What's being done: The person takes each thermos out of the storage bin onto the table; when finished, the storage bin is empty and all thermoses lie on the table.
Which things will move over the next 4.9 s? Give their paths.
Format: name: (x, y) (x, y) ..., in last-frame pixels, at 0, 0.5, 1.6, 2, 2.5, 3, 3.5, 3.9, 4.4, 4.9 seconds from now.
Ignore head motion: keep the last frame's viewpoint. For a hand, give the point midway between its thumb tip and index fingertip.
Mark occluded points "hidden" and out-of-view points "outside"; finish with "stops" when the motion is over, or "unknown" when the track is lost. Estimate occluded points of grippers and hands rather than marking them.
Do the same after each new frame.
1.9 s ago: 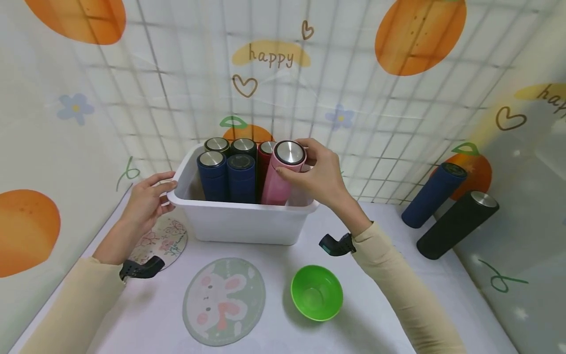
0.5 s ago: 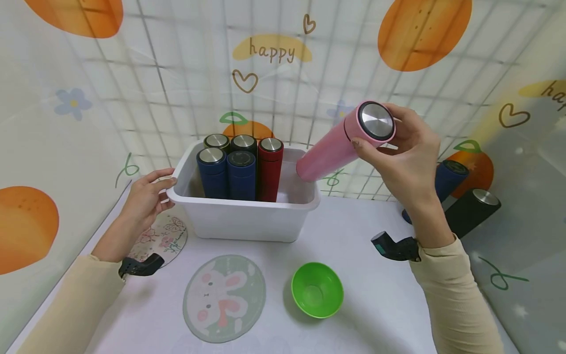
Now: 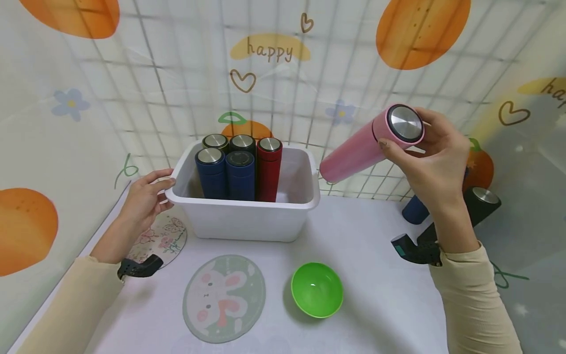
pink thermos: (367, 147) (386, 159) (398, 185) (402, 188) (400, 194) (399, 195) stops
right hand: (391, 128) (410, 138) (415, 163) (417, 166) (413, 169) stops

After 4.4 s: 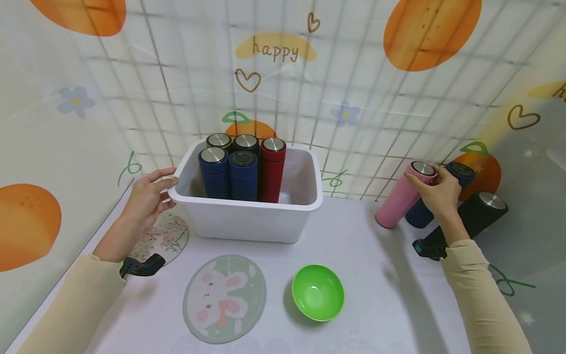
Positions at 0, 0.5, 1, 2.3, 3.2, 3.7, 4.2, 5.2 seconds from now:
right hand: (416, 170) (416, 170) (426, 159) (331, 139) (293, 137) (281, 135) (277, 136) (268, 149)

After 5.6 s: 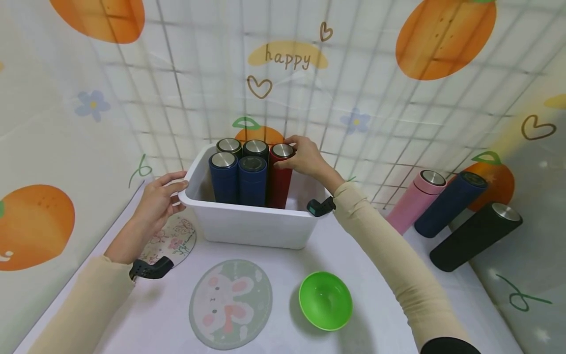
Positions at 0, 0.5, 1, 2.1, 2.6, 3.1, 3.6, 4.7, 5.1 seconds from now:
red thermos: (279, 177) (280, 177) (283, 173) (298, 156) (308, 153) (327, 149) (346, 148) (406, 180) (415, 191)
right hand: (278, 154) (277, 155) (280, 149) (306, 127) (318, 122) (342, 116) (367, 118) (437, 153) (443, 166)

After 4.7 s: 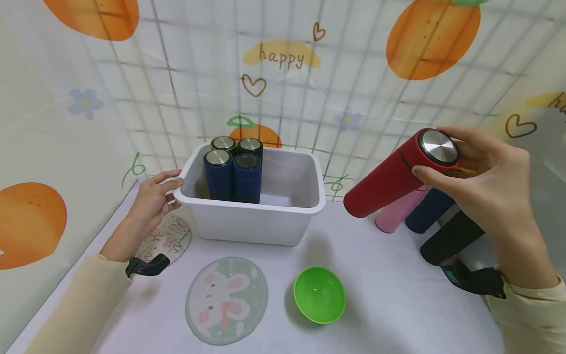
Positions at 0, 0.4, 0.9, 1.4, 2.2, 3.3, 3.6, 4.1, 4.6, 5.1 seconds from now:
red thermos: (396, 175) (398, 184) (409, 203) (416, 215) (418, 223) (417, 223) (416, 224) (414, 231) stops
right hand: (425, 150) (431, 162) (440, 180) (442, 190) (441, 197) (440, 200) (441, 198) (451, 187) (445, 173) (418, 166)

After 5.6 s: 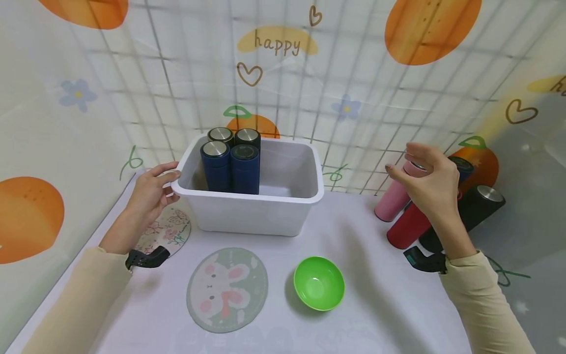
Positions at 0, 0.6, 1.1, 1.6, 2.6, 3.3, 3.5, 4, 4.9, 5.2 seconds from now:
right hand: (395, 156) (375, 155) (362, 156) (332, 161) (287, 168) (269, 166) (265, 164) (256, 159) (245, 156) (243, 157)

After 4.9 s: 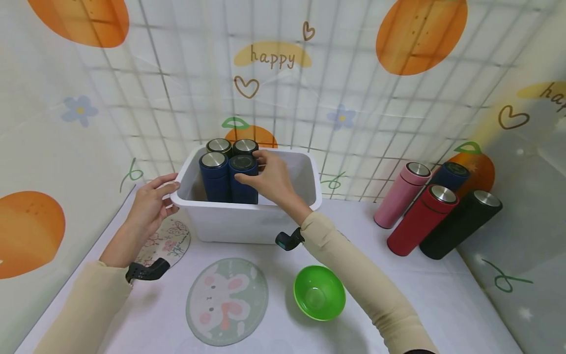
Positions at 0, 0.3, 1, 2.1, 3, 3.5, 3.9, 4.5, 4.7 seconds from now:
blue thermos with dark lid: (244, 180) (244, 180) (246, 182) (264, 175) (305, 148) (334, 143) (358, 147) (366, 173) (368, 179)
right hand: (243, 165) (241, 166) (243, 172) (269, 158) (325, 128) (357, 125) (383, 126) (382, 153) (381, 160)

